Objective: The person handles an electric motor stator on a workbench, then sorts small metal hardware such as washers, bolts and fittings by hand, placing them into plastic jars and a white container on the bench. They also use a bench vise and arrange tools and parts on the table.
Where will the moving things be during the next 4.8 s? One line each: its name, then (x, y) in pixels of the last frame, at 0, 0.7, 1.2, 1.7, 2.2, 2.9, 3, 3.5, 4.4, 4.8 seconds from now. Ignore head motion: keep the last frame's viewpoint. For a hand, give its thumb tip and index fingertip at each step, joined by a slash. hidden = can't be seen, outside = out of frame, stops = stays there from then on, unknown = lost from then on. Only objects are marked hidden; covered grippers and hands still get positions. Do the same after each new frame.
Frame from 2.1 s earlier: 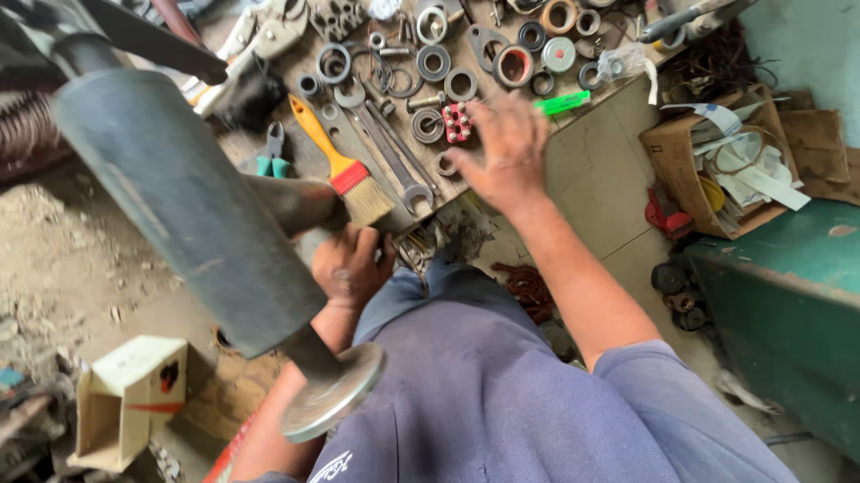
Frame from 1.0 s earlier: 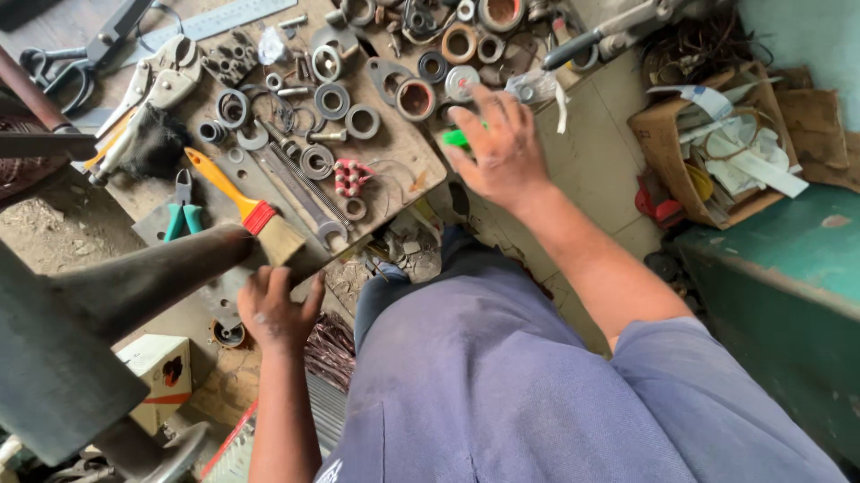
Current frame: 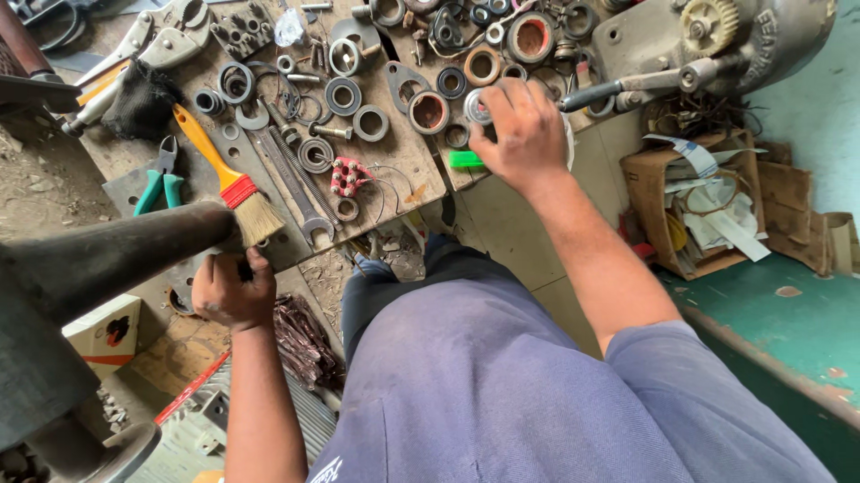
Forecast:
small round rusty metal pulley: hidden outside outside outside outside outside outside (513, 26) outside outside
left hand: (253, 246)/(240, 269) (257, 248)/(246, 270) (256, 247)/(247, 267) (258, 251)/(248, 272) (258, 249)/(248, 267) (264, 245)/(256, 264) (264, 246)/(256, 263) (263, 245)/(254, 249) (265, 247)/(257, 264) (264, 246)/(257, 264)
right hand: (477, 129)/(485, 103) (466, 113)/(489, 58) (480, 108)/(497, 70) (580, 189)/(605, 171) (562, 129)/(569, 122) outside outside (535, 29)/(540, 11) (455, 6)/outside outside

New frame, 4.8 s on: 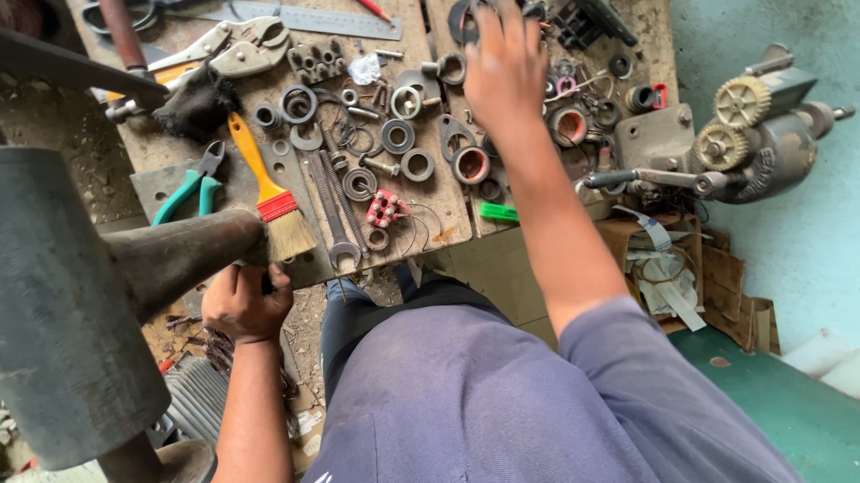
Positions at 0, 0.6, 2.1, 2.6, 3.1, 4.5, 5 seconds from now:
small round rusty metal pulley: (502, 66) (492, 50) hidden hidden hidden hidden hidden
left hand: (273, 261)/(261, 278) (277, 259)/(264, 269) (377, 363)/(385, 361) (516, 342)/(534, 332) (648, 397)/(662, 398) outside outside

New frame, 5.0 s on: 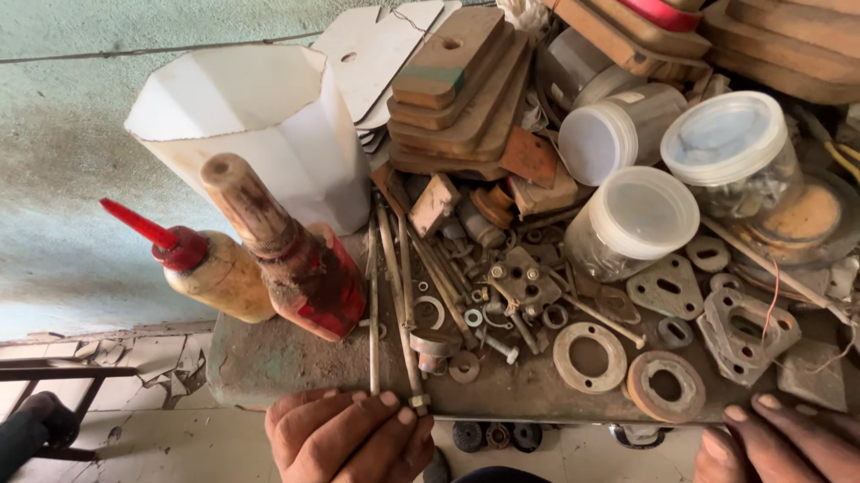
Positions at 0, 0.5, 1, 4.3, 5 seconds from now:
left hand: (431, 407)/(408, 417) (433, 424)/(417, 432) (419, 425)/(408, 434) unknown
right hand: (718, 427)/(741, 419) (724, 423)/(763, 424) (628, 448)/(672, 418) (721, 245)/(691, 146) outside/(840, 269)

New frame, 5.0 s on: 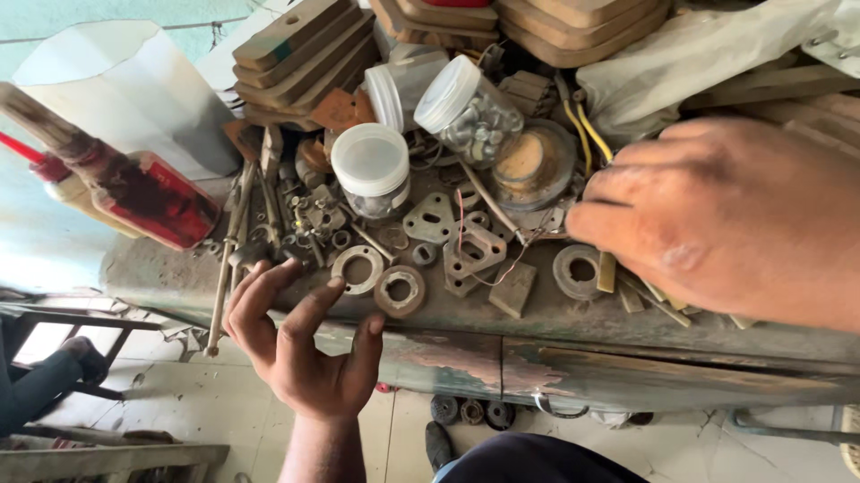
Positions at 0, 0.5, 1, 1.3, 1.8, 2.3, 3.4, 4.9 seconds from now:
thin silver metal rod: hidden hidden (630, 202) (645, 188) (661, 199) (658, 198) hidden hidden
left hand: (379, 310)/(332, 284) (385, 308)/(348, 286) (432, 327)/(392, 292) (510, 346)/(523, 270) (467, 292)/(453, 273) (451, 288)/(434, 278) (462, 294)/(424, 260) (610, 332)/(609, 333)
right hand: (623, 245)/(592, 225) (657, 240)/(614, 214) (715, 199)/(687, 169) (750, 190)/(714, 160) (765, 234)/(722, 180) (755, 234)/(722, 183) (732, 252)/(716, 222) outside

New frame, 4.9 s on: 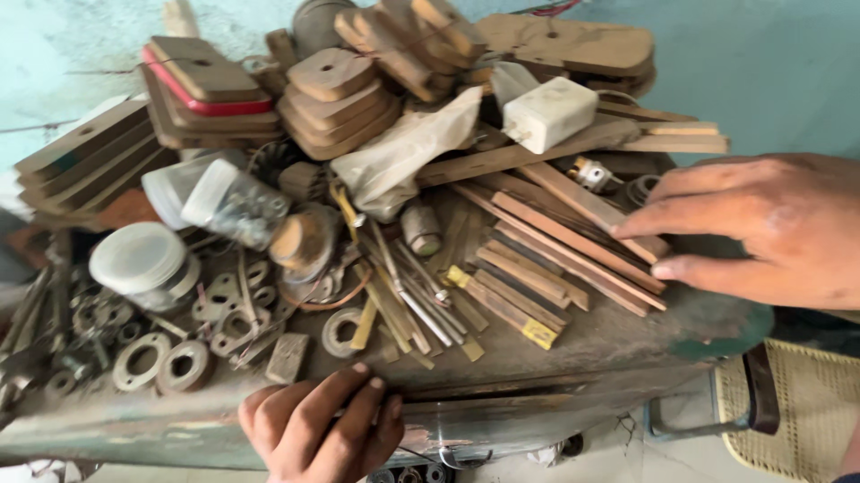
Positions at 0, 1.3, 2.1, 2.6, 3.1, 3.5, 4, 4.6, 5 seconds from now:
clear plastic jar with white lid, nearly empty: (179, 188) (179, 188) (218, 180) (255, 142) (405, 229) (407, 258) stops
clear plastic jar of shiny hardware: (235, 205) (235, 205) (235, 205) (235, 205) (235, 205) (235, 205) (244, 225) (311, 158) (307, 165)
clear plastic jar of dark hardware: (145, 266) (145, 266) (145, 266) (145, 266) (145, 266) (145, 266) (145, 266) outside outside
left hand: (392, 383)/(377, 385) (171, 420)/(128, 424) (222, 422)/(210, 431) (229, 420)/(210, 425) (218, 420)/(189, 426) (198, 422)/(166, 420) (179, 373)/(85, 322) (57, 304)/outside (55, 343)/outside
right hand: (663, 269)/(617, 225) (245, 148)/(179, 70) (262, 202)/(222, 165) (313, 157)/(227, 99) (460, 249)/(378, 180) (458, 295)/(377, 212) (269, 264)/(204, 196) (343, 191)/(278, 132) (355, 187)/(280, 134)

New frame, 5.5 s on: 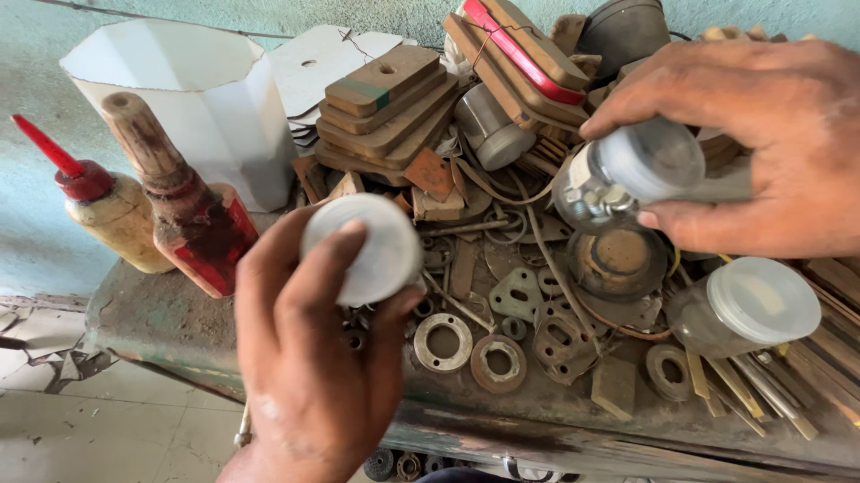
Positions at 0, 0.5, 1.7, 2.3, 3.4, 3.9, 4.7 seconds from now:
clear plastic jar of shiny hardware: (626, 174) (602, 163) hidden hidden (573, 233) hidden hidden
clear plastic jar of dark hardware: (361, 251) (488, 240) (479, 248) (479, 248) (479, 248) (479, 248) hidden
stepped stack of wooden blocks with green stripe: (387, 113) (387, 113) (387, 113) (388, 105) (413, 80) (402, 98) (406, 114)
left hand: (410, 280)/(342, 222) (498, 287)/(483, 207) (229, 372)/(198, 366) (269, 403)/(258, 387) unknown
right hand: (657, 215)/(606, 129) (618, 202)/(581, 116) (461, 185)/(430, 59) (430, 187)/(379, 108) (476, 172)/(397, 133) (484, 174)/(376, 177) (455, 222)/(430, 199)

